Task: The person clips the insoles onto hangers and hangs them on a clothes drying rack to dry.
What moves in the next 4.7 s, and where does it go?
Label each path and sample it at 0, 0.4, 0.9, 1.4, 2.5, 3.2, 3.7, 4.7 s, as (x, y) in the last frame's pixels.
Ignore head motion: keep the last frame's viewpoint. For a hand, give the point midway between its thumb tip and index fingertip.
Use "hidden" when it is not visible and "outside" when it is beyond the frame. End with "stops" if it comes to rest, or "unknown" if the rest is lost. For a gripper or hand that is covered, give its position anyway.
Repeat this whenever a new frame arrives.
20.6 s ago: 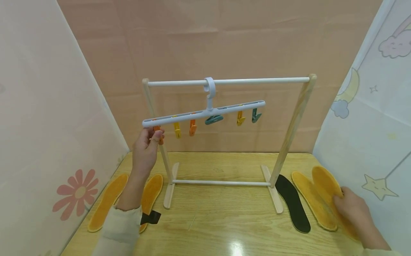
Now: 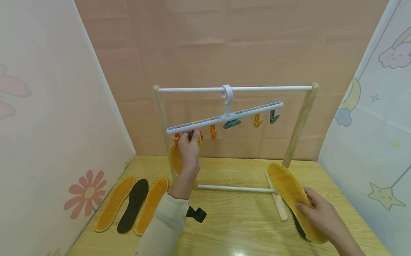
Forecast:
yellow fleece insole: (295, 201) (292, 201) (284, 198) (275, 195) (262, 190) (256, 188) (251, 187) (241, 186)
right hand: (300, 199) (296, 198) (287, 196) (279, 192) (266, 188) (260, 188) (255, 187) (245, 186)

